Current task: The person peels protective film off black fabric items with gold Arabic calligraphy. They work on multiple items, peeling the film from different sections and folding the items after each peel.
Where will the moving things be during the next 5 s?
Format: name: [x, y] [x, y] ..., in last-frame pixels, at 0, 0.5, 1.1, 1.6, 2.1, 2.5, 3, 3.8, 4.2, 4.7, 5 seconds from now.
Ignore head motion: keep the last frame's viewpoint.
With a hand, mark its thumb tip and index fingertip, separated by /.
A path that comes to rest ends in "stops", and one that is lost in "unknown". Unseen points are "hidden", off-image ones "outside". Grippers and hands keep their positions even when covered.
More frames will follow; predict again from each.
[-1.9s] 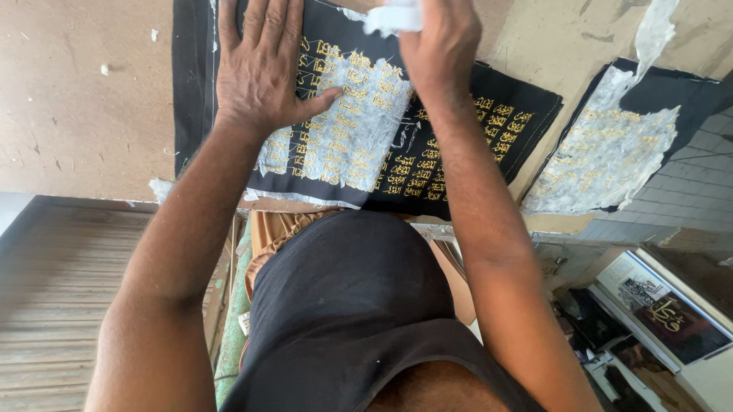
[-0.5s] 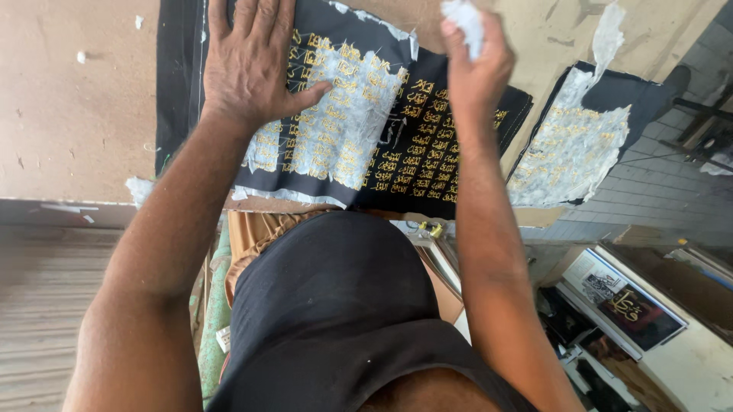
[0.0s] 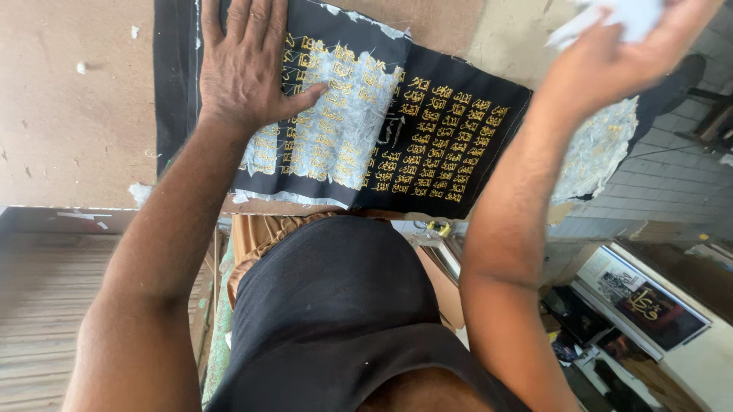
black fabric panel with gold calligraphy: [312, 109] [312, 109] [312, 109] [312, 109] [312, 109] [312, 109] [312, 109] [354, 124] [353, 140] [430, 144] [412, 139]
left hand: [329, 87]/outside [345, 86]/[327, 8] [344, 90]/[329, 12] [348, 98]/[337, 13] [361, 117]/[345, 24] [271, 117]/[240, 60] [150, 218]/[131, 201] [247, 173]/[232, 143] [309, 185]/[296, 163] [330, 205]/[317, 183] unknown

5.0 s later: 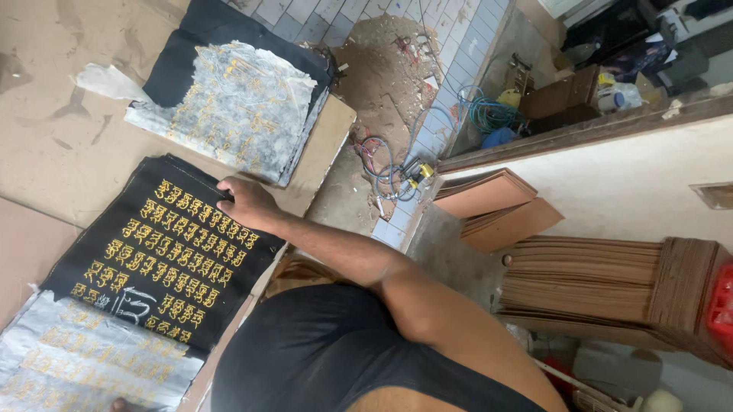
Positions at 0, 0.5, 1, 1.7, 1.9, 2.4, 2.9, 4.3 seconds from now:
black fabric panel with gold calligraphy: [166, 252] [193, 219] [184, 228] stops
crumpled piece of white film: hidden hidden hidden [147, 347] [165, 361] [207, 276] [231, 261] [232, 250]
right hand: [217, 205]/[219, 187] [260, 198]/[258, 167] [180, 292]/[166, 275] [146, 356]/[141, 336] [172, 367]/[151, 352] [204, 276]/[200, 269] [216, 265]/[226, 260] [226, 245]/[231, 240]

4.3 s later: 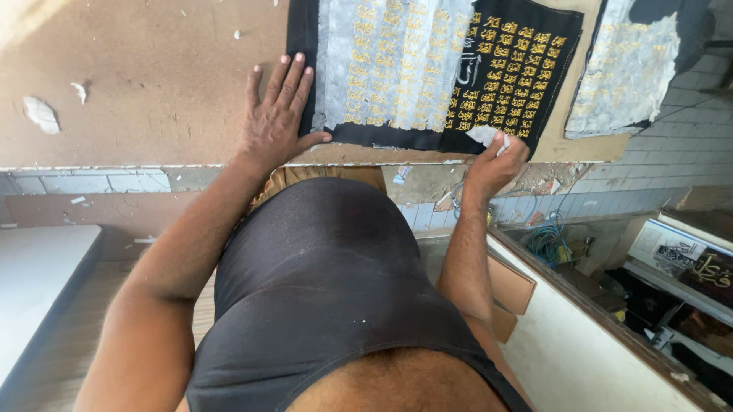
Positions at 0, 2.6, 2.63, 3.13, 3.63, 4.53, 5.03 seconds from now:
crumpled piece of white film: [488, 136] outside outside outside outside outside outside
left hand: [332, 139]/[308, 67] [375, 34]/outside [380, 24]/outside outside outside outside outside
right hand: [494, 129]/[499, 132] outside outside outside outside outside outside

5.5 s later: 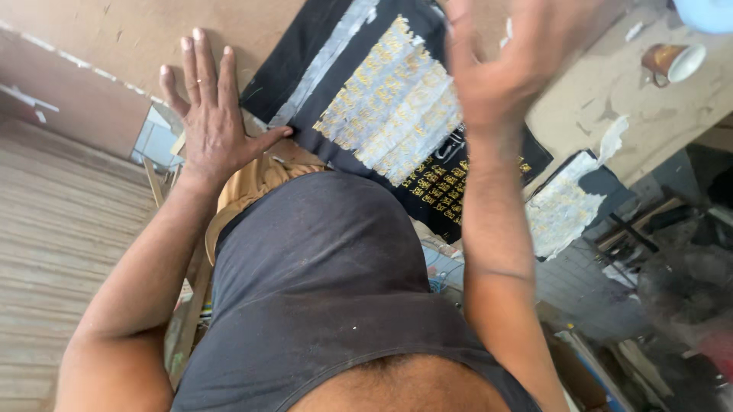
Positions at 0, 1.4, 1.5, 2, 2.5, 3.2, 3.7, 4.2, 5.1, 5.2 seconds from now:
thin strip of white film: hidden hidden hidden [269, 119] [326, 44] hidden hidden hidden hidden hidden
left hand: [292, 130]/[221, 49] [277, 137]/[215, 50] [280, 131]/[219, 40] [277, 130]/[227, 29] [280, 132]/[233, 32] [280, 134]/[237, 33] [280, 131]/[239, 29] stops
right hand: [458, 16]/outside [274, 124]/[270, 116] [271, 123]/[269, 119] [259, 112]/[283, 117] [344, 33]/[360, 43] outside [328, 33]/[331, 35] [358, 7]/outside outside outside

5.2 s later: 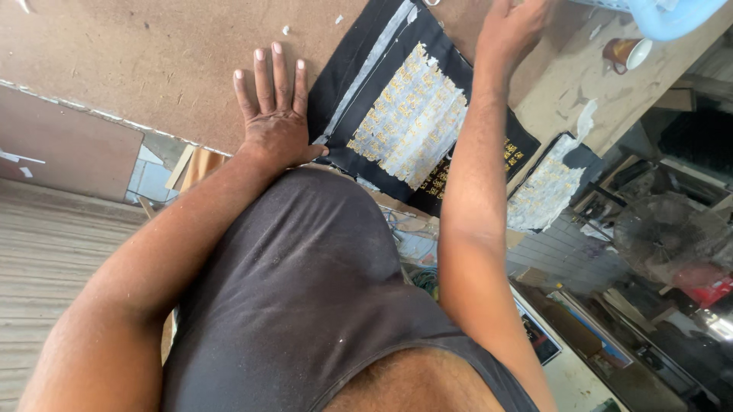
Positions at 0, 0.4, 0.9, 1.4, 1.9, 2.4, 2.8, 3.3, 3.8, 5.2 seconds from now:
black fabric panel with gold calligraphy: [408, 117] [408, 117] [408, 117] [408, 117] [408, 117] [430, 140] [527, 197] [486, 189] [490, 184] [519, 202]
black fabric panel with gold calligraphy: hidden hidden hidden hidden hidden hidden [388, 107] [388, 107] [388, 107] [420, 122]
left hand: [332, 153]/[297, 61] [331, 155]/[299, 60] [335, 147]/[298, 64] [331, 137]/[292, 61] [325, 137]/[317, 88] [374, 143]/[360, 142] [512, 231]/[503, 223] [387, 150]/[382, 137] [340, 127]/[322, 103] [335, 155]/[333, 127]
right hand: outside [416, 20]/[420, 27] [363, 130]/[392, 100] [353, 167]/[361, 157] [362, 164]/[370, 162] [473, 234]/[477, 234] [516, 240]/[518, 223] [491, 209]/[499, 202] [497, 210]/[517, 209] [384, 151]/[377, 155]

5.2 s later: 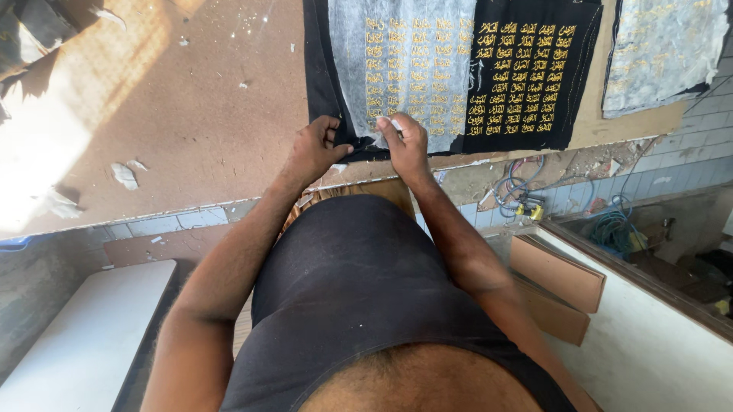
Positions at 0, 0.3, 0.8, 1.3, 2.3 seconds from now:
crumpled piece of white film: [384, 132] [393, 111] [406, 137] [422, 126] [488, 108]
left hand: [350, 150]/[337, 129] [346, 149]/[330, 118] [365, 144]/[362, 98] [385, 155]/[378, 91] [369, 150]/[364, 126]
right hand: [379, 121]/[381, 126] [378, 113]/[389, 117] [407, 134]/[413, 139] [413, 136]/[420, 143] [476, 112]/[480, 115]

